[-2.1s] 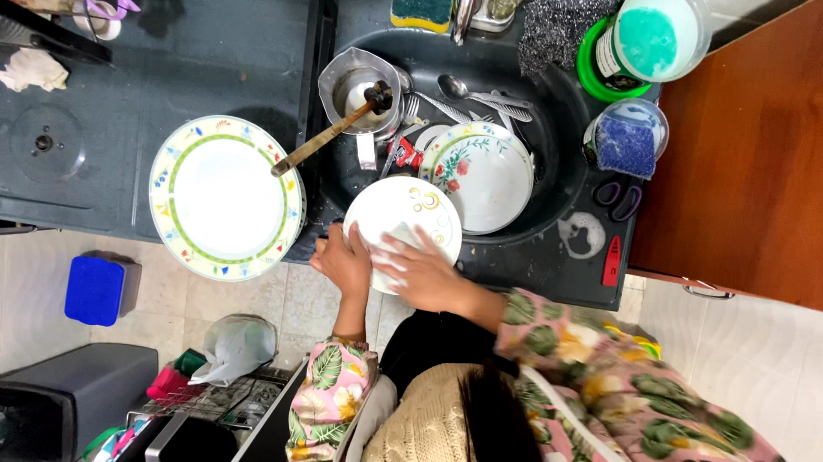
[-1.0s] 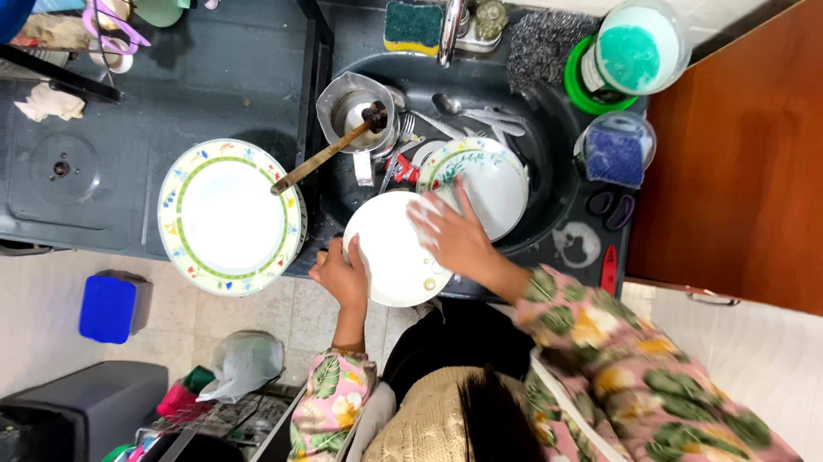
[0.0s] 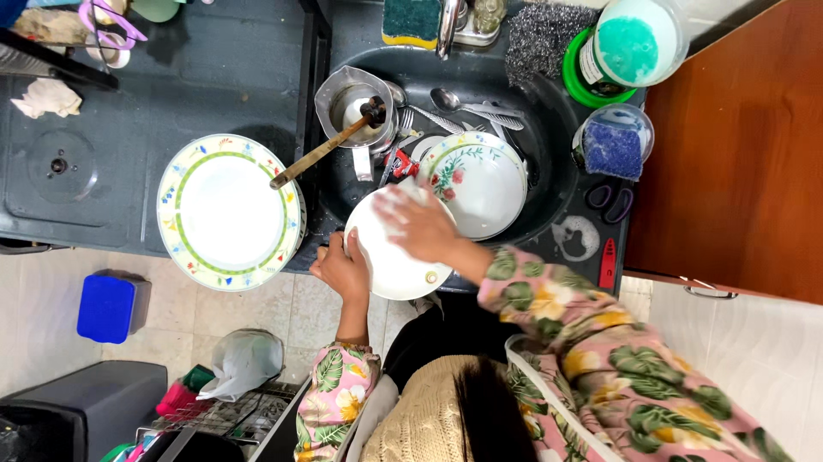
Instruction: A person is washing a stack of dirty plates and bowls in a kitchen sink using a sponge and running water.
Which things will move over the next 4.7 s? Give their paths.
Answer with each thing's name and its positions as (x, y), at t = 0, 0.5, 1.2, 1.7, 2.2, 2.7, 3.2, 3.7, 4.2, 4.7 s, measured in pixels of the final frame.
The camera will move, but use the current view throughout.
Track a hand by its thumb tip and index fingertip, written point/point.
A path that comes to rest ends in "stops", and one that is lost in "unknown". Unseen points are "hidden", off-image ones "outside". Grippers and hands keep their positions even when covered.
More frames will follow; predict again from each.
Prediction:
white plate with gold circles: (400, 243) (403, 241) (414, 243) (446, 194) (462, 205) (463, 161) (459, 180) (461, 186) (467, 187) (477, 188)
white soapy sponge pad: (404, 201) (440, 235) (454, 195) (526, 199) (531, 191) (536, 183) (541, 175) (543, 179) (548, 162) (557, 158)
left hand: (353, 233)/(346, 240) (350, 232)/(348, 240) (367, 232)/(368, 240) (382, 195)/(398, 204) (437, 182)/(422, 187) (424, 155)/(419, 167) (390, 172)/(399, 183) (402, 192)/(396, 175) (410, 168)/(421, 174) (432, 210)/(418, 174)
right hand: (384, 234)/(369, 206) (425, 277)/(411, 240) (432, 209)/(446, 202) (481, 183)/(504, 180) (489, 201)/(497, 169) (470, 191)/(496, 169) (488, 186)/(504, 165) (490, 190)/(507, 170) (496, 180)/(514, 154) (515, 167)/(529, 145)

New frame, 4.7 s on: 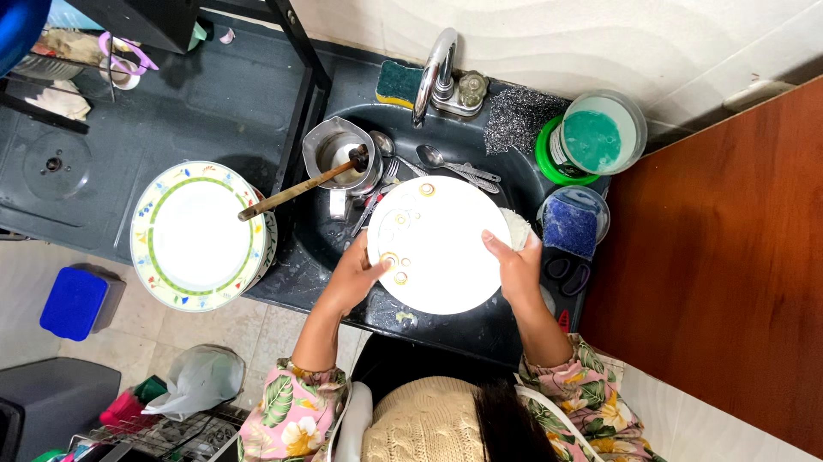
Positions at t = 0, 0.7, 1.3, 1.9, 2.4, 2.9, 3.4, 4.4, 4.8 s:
white plate with gold circles: (438, 245) (421, 238) (438, 265) (314, 281) (183, 257) (217, 232) (201, 231) (190, 227) (190, 227)
white plate with red flowers: (466, 238) (466, 238) (466, 238) (466, 238) (466, 238) (466, 238) (466, 238) (444, 246) (439, 245)
white soapy sponge pad: (514, 228) (499, 239) (475, 202) (378, 244) (307, 232) (321, 235) (363, 232) (508, 253) (498, 254)
left hand: (394, 260)/(387, 224) (366, 222)/(378, 233) (418, 251)/(402, 255) (249, 266)/(255, 279) (116, 299)/(89, 297) (174, 270)/(133, 265) (172, 283)/(132, 276) (422, 243)/(407, 235) (419, 236)/(411, 223)
right hand: (476, 231)/(492, 213) (455, 237)/(483, 223) (516, 215)/(464, 189) (349, 263)/(357, 235) (304, 232)/(304, 205) (319, 227)/(319, 204) (363, 224)/(368, 203) (508, 248)/(520, 233) (498, 247)/(507, 231)

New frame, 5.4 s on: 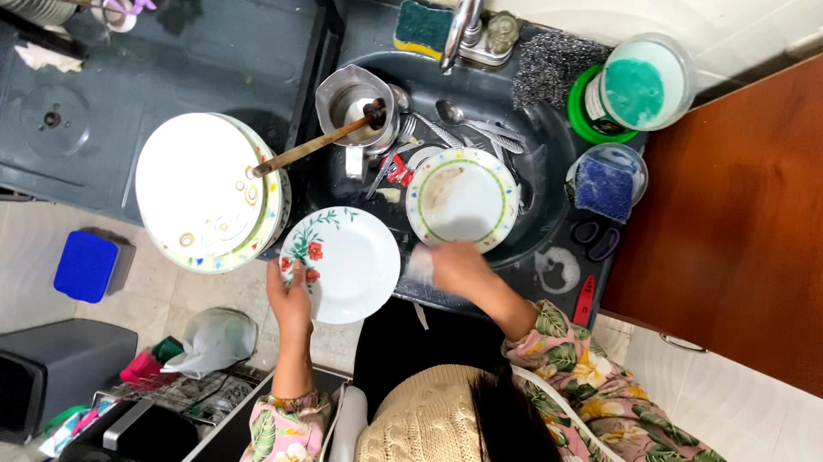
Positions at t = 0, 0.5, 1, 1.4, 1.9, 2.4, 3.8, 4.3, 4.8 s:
white plate with red flowers: (339, 264) (374, 256) (372, 250) (371, 253) (372, 252) (373, 252) (375, 253) (376, 251) (381, 248)
white soapy sponge pad: (423, 264) (399, 255) (391, 234) (394, 238) (339, 243) (413, 261) (399, 209) (387, 257) (426, 209)
left hand: (296, 261)/(296, 260) (341, 249)/(326, 252) (338, 243)/(326, 237) (333, 245)/(325, 236) (356, 243)/(329, 241) (347, 237)/(329, 228) (348, 235)/(330, 230) (350, 233)/(330, 230) (357, 230)/(344, 234)
right hand: (431, 273)/(434, 267) (403, 259)/(380, 251) (379, 258)/(363, 231) (380, 266)/(364, 241) (334, 271)/(324, 247) (397, 287)/(386, 276) (376, 236)/(368, 209) (365, 288)/(358, 263) (396, 228)/(410, 209)

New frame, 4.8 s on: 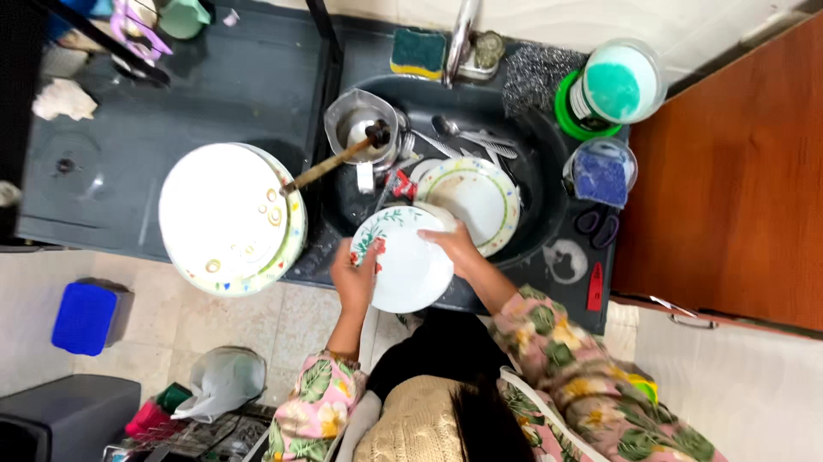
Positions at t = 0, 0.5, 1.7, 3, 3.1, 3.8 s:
white plate with red flowers: (403, 258) (422, 197) (439, 205) (212, 215) stops
white soapy sponge pad: (440, 218) (480, 228) hidden (423, 202) (431, 201) (461, 194)
left hand: (379, 243)/(366, 249) (397, 193)/(396, 206) (425, 172)/(410, 184) (200, 253)/(167, 267) (208, 246)/(170, 261) (245, 262)/(189, 268)
right hand: (414, 239)/(424, 220) (442, 203)/(470, 209) (462, 188)/(471, 165) (418, 189)/(429, 182) (428, 190)/(441, 182) (451, 184)/(460, 178)

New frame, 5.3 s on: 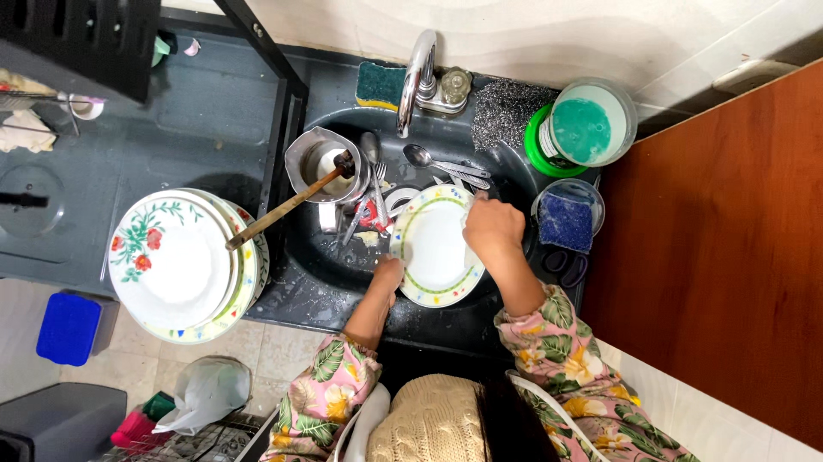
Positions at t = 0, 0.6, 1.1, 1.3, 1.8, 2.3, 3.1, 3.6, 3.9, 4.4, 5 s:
plate with green ring and colorful rim: (440, 245) (386, 282) (368, 291) stops
white soapy sponge pad: (472, 231) (439, 280) (420, 288) (416, 268) (360, 316) (394, 253) (373, 295) (359, 271) (390, 269) (312, 287) (409, 277)
left hand: (397, 259)/(392, 255) (341, 288)/(324, 284) (323, 303)/(302, 299) (327, 301)/(302, 294) (311, 296)/(302, 289) (307, 298)/(303, 293) (304, 298)/(305, 296) (304, 296)/(305, 298) (308, 294)/(308, 298) stops
right hand: (476, 215)/(484, 202) (432, 271)/(442, 249) (414, 277)/(422, 257) (414, 287)/(417, 266) (353, 352)/(340, 336) (372, 281)/(360, 253) (362, 315)/(351, 293) (338, 300)/(336, 268) (371, 295)/(368, 266) (309, 324)/(306, 297) (391, 308)/(380, 278)

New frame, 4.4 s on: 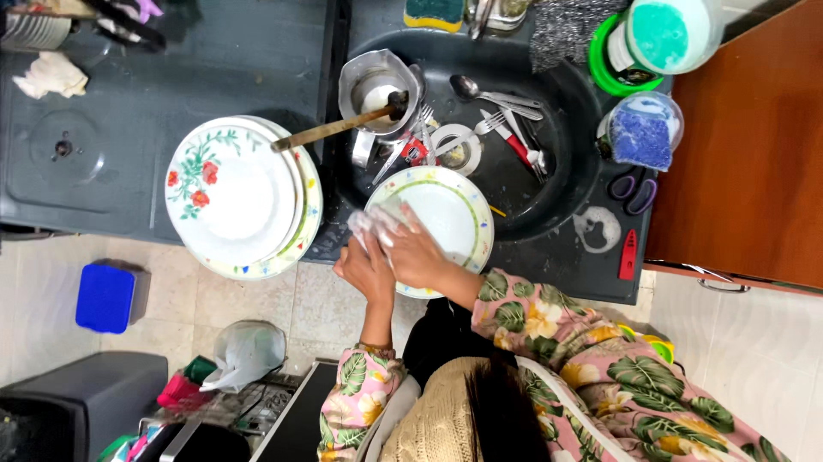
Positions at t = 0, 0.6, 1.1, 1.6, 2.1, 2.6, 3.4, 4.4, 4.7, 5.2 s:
plate with green ring and colorful rim: (428, 232) (426, 232) (429, 231) (429, 232) (446, 222) (476, 165) (490, 193) (380, 203) (245, 238) (230, 204)
white soapy sponge pad: (377, 223) (472, 212) (421, 241) (463, 176) (498, 169) (522, 165) (567, 156) (481, 192) (398, 191) (414, 182)
left hand: (368, 234)/(367, 243) (370, 232)/(366, 239) (368, 232)/(364, 236) (377, 231)/(364, 237) (410, 210)/(403, 210) (451, 182)/(439, 193) (449, 180)/(430, 183) (318, 243)/(302, 232) (198, 307)/(174, 310) (183, 257)/(160, 261)
right hand: (378, 260)/(370, 235) (455, 245)/(441, 214) (412, 283)/(395, 258) (445, 209)/(441, 166) (490, 181)/(492, 174) (508, 177)/(523, 164) (535, 172)/(527, 160) (432, 180)/(438, 172) (373, 172)/(373, 167) (412, 170)/(415, 162)

